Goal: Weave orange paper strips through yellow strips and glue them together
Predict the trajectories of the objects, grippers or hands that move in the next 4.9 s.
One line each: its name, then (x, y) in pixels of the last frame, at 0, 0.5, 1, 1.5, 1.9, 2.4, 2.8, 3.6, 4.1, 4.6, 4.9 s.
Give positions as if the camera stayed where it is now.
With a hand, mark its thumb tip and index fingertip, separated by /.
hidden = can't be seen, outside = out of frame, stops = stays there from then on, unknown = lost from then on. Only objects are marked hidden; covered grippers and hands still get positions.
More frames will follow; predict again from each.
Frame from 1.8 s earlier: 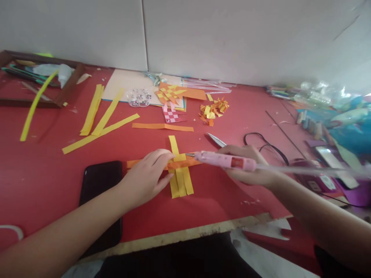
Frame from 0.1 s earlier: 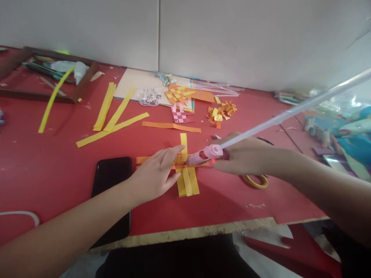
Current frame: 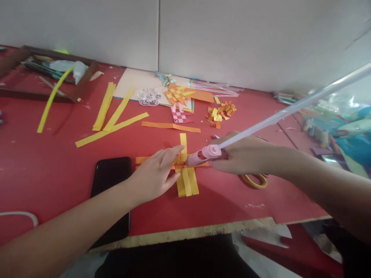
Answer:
pink hot glue gun: (203, 155) (244, 141) (246, 136) stops
left hand: (176, 171)/(184, 149) (176, 171)/(184, 150) (177, 172)/(185, 150) (177, 172)/(184, 150) (175, 168)/(183, 151) (177, 168)/(183, 152) (181, 174)/(184, 154) (182, 176)/(185, 157) (179, 176)/(185, 159) (180, 175)/(182, 169) (179, 172)/(177, 171)
right hand: (213, 161)/(225, 163) (259, 140)/(244, 136) (215, 150)/(211, 137) (191, 167)/(183, 167) (194, 175)/(187, 174) (191, 178)/(188, 177) (192, 181)/(185, 176) (191, 194)/(188, 181) (190, 171)/(186, 169) stops

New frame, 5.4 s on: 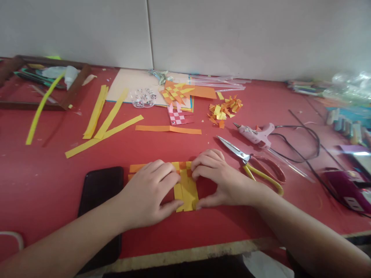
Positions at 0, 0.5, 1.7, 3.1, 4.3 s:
left hand: (181, 198)/(178, 184) (175, 181)/(180, 168) (172, 190)/(182, 174) (169, 183)/(182, 177) (177, 176)/(180, 173)
right hand: (196, 208)/(195, 182) (197, 177)/(189, 161) (201, 173)/(187, 160) (197, 179)/(186, 170) (205, 175)/(193, 178)

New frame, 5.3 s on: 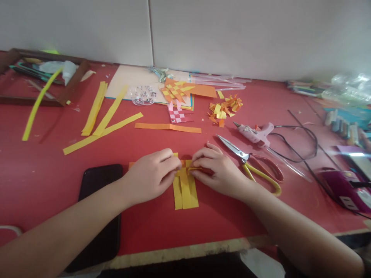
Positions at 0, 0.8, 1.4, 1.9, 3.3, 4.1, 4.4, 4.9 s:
right hand: (193, 170)/(192, 172) (192, 169)/(195, 172) (193, 169)/(199, 171) (195, 170)/(189, 169) (191, 170)/(188, 170) (192, 171)/(188, 169) (195, 176)/(188, 170) (174, 130)/(165, 126)

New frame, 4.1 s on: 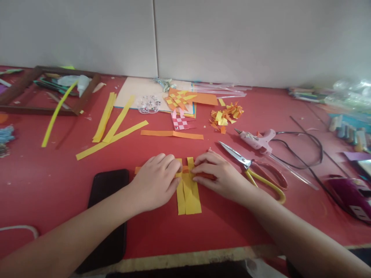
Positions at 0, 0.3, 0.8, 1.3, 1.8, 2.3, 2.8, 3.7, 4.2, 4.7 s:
orange paper strip: (172, 134) (172, 134) (168, 134) (180, 125) (194, 193) (192, 176) (185, 185) stops
left hand: (179, 175)/(176, 174) (180, 177)/(177, 173) (179, 179)/(178, 172) (167, 146)/(171, 151) (195, 162)/(193, 165) (191, 167)/(186, 162) (174, 182)/(173, 184) stops
right hand: (195, 177)/(191, 174) (198, 181)/(191, 175) (178, 137)/(169, 132) (214, 124)/(194, 125) (199, 173)/(203, 153) (194, 168)/(189, 163) (194, 191)/(191, 179) (198, 183)/(191, 183) (196, 183)/(196, 187) (196, 183)/(194, 185)

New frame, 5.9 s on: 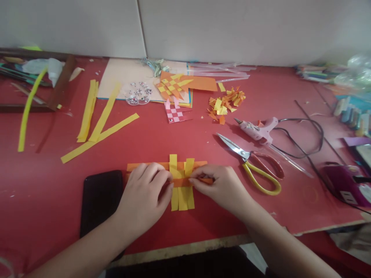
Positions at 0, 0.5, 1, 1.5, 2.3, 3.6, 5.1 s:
orange paper strip: (181, 182) (179, 183) (186, 189) (181, 180) (181, 182) (181, 182) (187, 182)
left hand: (167, 182)/(169, 183) (165, 181)/(167, 183) (172, 185)/(175, 171) (168, 178)/(171, 179) (167, 180)/(167, 184) (166, 180)/(166, 183) (176, 205)/(187, 190)
right hand: (193, 179)/(191, 183) (193, 180)/(191, 184) (202, 191)/(199, 193) (197, 176)/(195, 178) (196, 178)/(195, 182) (197, 178)/(195, 182) (255, 144)/(244, 132)

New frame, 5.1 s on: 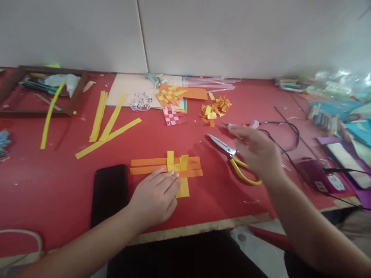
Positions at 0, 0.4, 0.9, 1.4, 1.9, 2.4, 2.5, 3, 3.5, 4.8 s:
pink hot glue gun: (242, 127) (241, 132) (263, 116) (212, 170) (199, 169) (195, 171) (195, 171) (202, 171) (205, 170) hidden
orange paper strip: (183, 174) (184, 176) (179, 181) stops
left hand: (174, 192)/(183, 180) (170, 183)/(181, 179) (169, 181)/(174, 178) (182, 199)/(180, 195) (187, 204)/(178, 193) (186, 205)/(178, 192) (187, 205)/(178, 192) (187, 204)/(178, 192) (188, 209)/(179, 192) (183, 198)/(178, 192)
right hand: (238, 141)/(229, 131) (253, 129)/(239, 122) (262, 120)/(255, 124) (218, 177)/(218, 179) (209, 174)/(214, 177) (205, 173)/(212, 175) (206, 173)/(213, 175) (212, 174)/(219, 176) (215, 173)/(222, 175) unknown

